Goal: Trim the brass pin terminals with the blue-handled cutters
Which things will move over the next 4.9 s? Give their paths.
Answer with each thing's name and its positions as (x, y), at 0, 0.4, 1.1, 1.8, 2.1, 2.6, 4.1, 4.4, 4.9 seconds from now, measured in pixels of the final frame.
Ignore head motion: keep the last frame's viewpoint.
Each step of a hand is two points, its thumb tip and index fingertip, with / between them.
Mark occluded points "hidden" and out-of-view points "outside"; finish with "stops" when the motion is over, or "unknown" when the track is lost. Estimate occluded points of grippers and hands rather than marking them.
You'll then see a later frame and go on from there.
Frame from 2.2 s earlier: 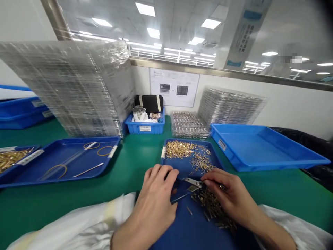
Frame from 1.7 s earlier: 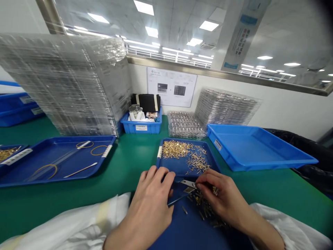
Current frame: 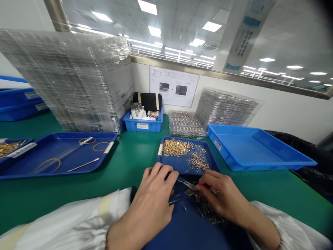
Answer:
blue-handled cutters: (182, 188) (176, 179) (177, 179) (181, 186) (182, 186) (182, 185) (167, 163) (167, 164) (174, 174)
left hand: (166, 193)/(180, 179) (159, 188)/(170, 171) (161, 189)/(171, 172) (167, 190)/(177, 177) (167, 189)/(177, 179) (167, 188)/(178, 177) (154, 169)/(159, 155) (153, 171)/(159, 156) (161, 181)/(170, 166)
right hand: (202, 183)/(201, 189) (204, 184)/(195, 186) (200, 190)/(198, 197) (201, 182)/(202, 188) (201, 183)/(198, 188) (202, 183)/(200, 188) (180, 187)/(173, 188) (166, 188)/(165, 190) (197, 172)/(192, 171)

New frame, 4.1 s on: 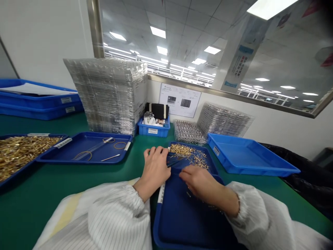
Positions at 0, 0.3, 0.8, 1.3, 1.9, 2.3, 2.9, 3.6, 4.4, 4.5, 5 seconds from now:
blue-handled cutters: (176, 160) (175, 161) (181, 169) (187, 176) (186, 178) (189, 175) (188, 180) (186, 176) (186, 177) stops
left hand: (166, 164)/(170, 153) (165, 166)/(169, 154) (171, 173)/(177, 163) (175, 178)/(183, 169) (174, 179)/(182, 172) (178, 178)/(184, 167) (178, 182)/(186, 173) (175, 178)/(181, 168) (176, 179)/(182, 171) (176, 180)/(183, 171) (178, 182)/(183, 173)
right hand: (185, 179)/(179, 180) (174, 180)/(173, 183) (199, 168)/(195, 167) (202, 173)/(198, 176) (202, 177)/(199, 179) (205, 172)/(206, 177) (205, 184)/(205, 186) (225, 218)/(207, 181) (204, 177)/(201, 179) (205, 174)/(201, 175) (203, 176)/(199, 179)

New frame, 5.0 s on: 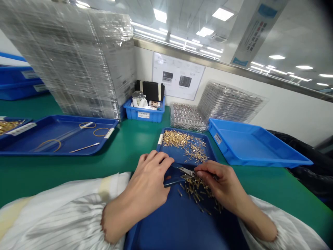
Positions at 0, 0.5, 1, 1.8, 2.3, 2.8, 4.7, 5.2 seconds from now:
blue-handled cutters: (179, 175) (180, 176) (183, 175) (181, 178) (179, 173) (177, 171) (184, 179) (183, 185)
left hand: (167, 179)/(175, 167) (164, 176)/(174, 168) (168, 176)/(179, 164) (166, 178)/(178, 168) (165, 175)/(174, 164) (162, 175)/(172, 164) (168, 185)/(179, 169) (177, 194)/(176, 180)
right hand: (200, 173)/(194, 175) (200, 174)/(196, 178) (204, 174)/(207, 181) (199, 181)/(199, 185) (219, 177)/(216, 177) (200, 180)/(197, 184) (200, 179)/(200, 183) unknown

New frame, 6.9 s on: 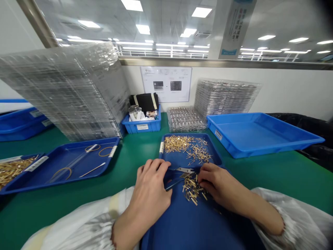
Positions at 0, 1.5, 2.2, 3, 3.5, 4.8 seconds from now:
blue-handled cutters: (178, 174) (183, 181) (183, 181) (186, 185) (182, 181) (185, 181)
left hand: (165, 184)/(172, 166) (167, 187)/(176, 176) (167, 188)/(177, 174) (173, 188)/(181, 177) (170, 185)/(178, 172) (171, 186)/(179, 174)
right hand: (205, 180)/(202, 187) (203, 177)/(195, 177) (203, 177)/(198, 182) (207, 183)/(205, 186) (206, 167)/(202, 167) (206, 177)/(204, 182)

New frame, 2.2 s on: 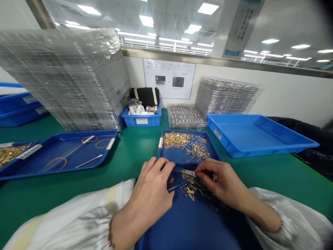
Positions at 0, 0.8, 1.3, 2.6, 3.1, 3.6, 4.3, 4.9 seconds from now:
left hand: (165, 183)/(175, 169) (171, 183)/(180, 173) (168, 180)/(177, 168) (169, 181)/(178, 170) (172, 183)/(180, 172) (170, 181)/(180, 170) (165, 179)/(173, 164) (170, 182)/(179, 170)
right hand: (201, 174)/(197, 178) (205, 179)/(203, 182) (205, 165)/(201, 164) (204, 174)/(203, 179) (206, 178)/(203, 180) (201, 176)/(203, 180) (204, 177)/(200, 180) (201, 173)/(197, 176)

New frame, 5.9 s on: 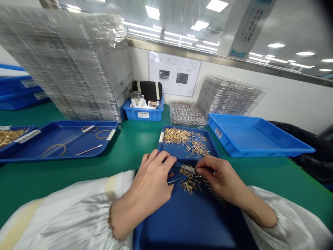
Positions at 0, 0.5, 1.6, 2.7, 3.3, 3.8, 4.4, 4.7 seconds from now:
right hand: (200, 169)/(196, 173) (203, 170)/(201, 174) (206, 162)/(203, 161) (203, 167)/(205, 170) (202, 166)/(199, 168) (204, 169)/(195, 172) (200, 169)/(198, 173) (201, 170)/(196, 173)

